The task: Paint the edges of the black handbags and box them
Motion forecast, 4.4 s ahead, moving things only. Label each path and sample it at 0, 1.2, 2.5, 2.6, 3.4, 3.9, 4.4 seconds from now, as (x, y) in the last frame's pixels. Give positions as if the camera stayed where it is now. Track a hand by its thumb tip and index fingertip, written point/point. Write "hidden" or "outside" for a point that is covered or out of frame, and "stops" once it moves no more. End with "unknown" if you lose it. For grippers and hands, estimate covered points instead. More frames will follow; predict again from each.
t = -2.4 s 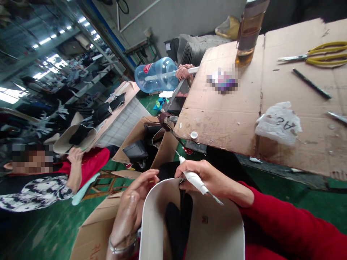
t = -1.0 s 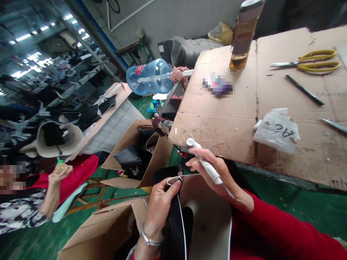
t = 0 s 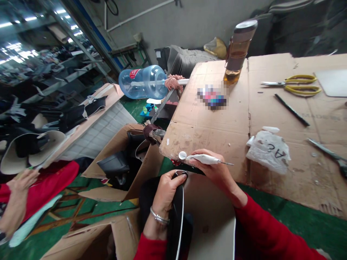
white edge-paint applicator: (206, 159) (211, 156) (207, 157) (206, 158) (213, 156) (212, 158) (210, 160)
left hand: (188, 175)/(187, 175) (193, 180)/(192, 180) (185, 174)/(184, 170) (184, 174)/(183, 170) (182, 174)/(181, 169) (184, 174)/(182, 169) (184, 173)/(179, 166)
right hand: (190, 161)/(191, 158) (198, 158)/(199, 165) (192, 159)/(192, 158) (191, 160)/(191, 158) (199, 159)/(198, 161) (197, 163)/(199, 165) (196, 166)/(197, 168)

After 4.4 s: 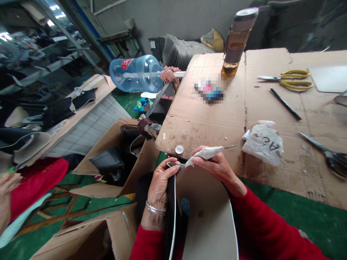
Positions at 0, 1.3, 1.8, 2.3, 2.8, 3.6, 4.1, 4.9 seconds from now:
white edge-paint applicator: (208, 153) (229, 154) (199, 207) (161, 189) (148, 209) (164, 207) (175, 200) (189, 180)
black handbag with cream lining: (198, 214) hidden outside (79, 250) outside outside (127, 253) outside
right hand: (193, 159)/(194, 162) (213, 148)/(212, 136) (173, 199)/(174, 192) (147, 195)/(142, 189) (137, 218)/(132, 213) (157, 222)/(151, 212) (165, 216)/(164, 208) (169, 195)/(178, 179)

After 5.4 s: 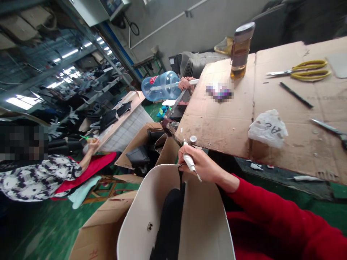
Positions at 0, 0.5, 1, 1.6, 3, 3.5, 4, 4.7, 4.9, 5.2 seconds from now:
white edge-paint applicator: (189, 160) (182, 168) (176, 165) (177, 166) (210, 137) (216, 132) (211, 137) (210, 137) (213, 135) (213, 134)
black handbag with cream lining: (173, 217) (165, 217) (170, 206) (177, 204) (197, 179) (197, 180) (198, 185) stops
right hand: (180, 169)/(182, 162) (171, 176)/(175, 169) (165, 171)/(168, 166) (168, 169)/(170, 167) (198, 138)/(199, 138) (204, 134)/(204, 137) (201, 141)/(203, 146) (200, 142)/(203, 147) (203, 138)/(204, 143) (202, 136)/(202, 136)

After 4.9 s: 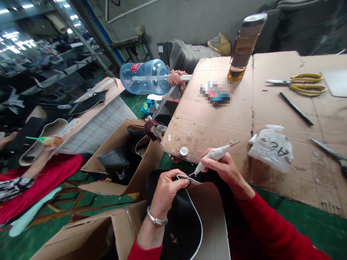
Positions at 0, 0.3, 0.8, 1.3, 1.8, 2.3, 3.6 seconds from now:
white edge-paint applicator: (214, 155) (213, 152) (208, 156) (212, 156) (210, 158) (208, 158) (227, 152)
black handbag with cream lining: (194, 220) (192, 219) (189, 219) (190, 219) (191, 221) (194, 223) (156, 259)
left hand: (189, 180)/(189, 182) (185, 177)/(185, 175) (180, 174)/(180, 175) (181, 175)/(180, 174) (184, 175)/(183, 175) (184, 175)/(183, 175) (118, 189)/(114, 186)
right hand: (201, 160)/(201, 165) (198, 154)/(198, 153) (192, 158)/(194, 156) (199, 161)/(199, 164) (197, 167)/(197, 167) (197, 168)/(196, 168) (214, 149)/(211, 138)

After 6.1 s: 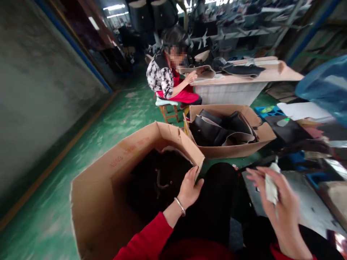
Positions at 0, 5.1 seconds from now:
white edge-paint applicator: (272, 186) outside
black handbag with cream lining: (207, 129) (198, 203)
left hand: (202, 180)/(200, 167) (269, 164)/(249, 158)
right hand: (255, 177)/(255, 169) outside

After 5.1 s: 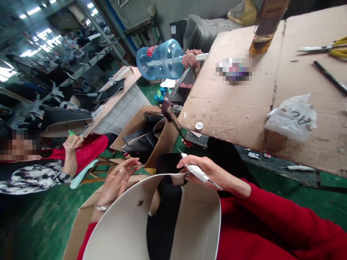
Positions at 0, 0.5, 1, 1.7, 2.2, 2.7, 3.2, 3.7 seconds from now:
white edge-paint applicator: (197, 172) (192, 155) (190, 159) (193, 157) (193, 156) (231, 125) (223, 124) (223, 123)
black handbag with cream lining: (160, 217) (177, 202) (184, 203) (188, 204) (187, 200) (191, 182) (197, 172) (197, 169)
left hand: (128, 165)/(136, 162) (178, 170)/(176, 159) (189, 171)/(188, 163) (181, 168)/(183, 163) (183, 164)/(184, 165) (189, 150)/(188, 154) (196, 142)/(195, 144) (197, 142)/(198, 143)
right hand: (187, 178)/(179, 170) (184, 162)/(179, 151) (183, 164)/(176, 152) (182, 164)/(182, 153) (183, 160)/(181, 152) (216, 124)/(214, 119) (209, 125)/(209, 125) (209, 124)/(209, 125)

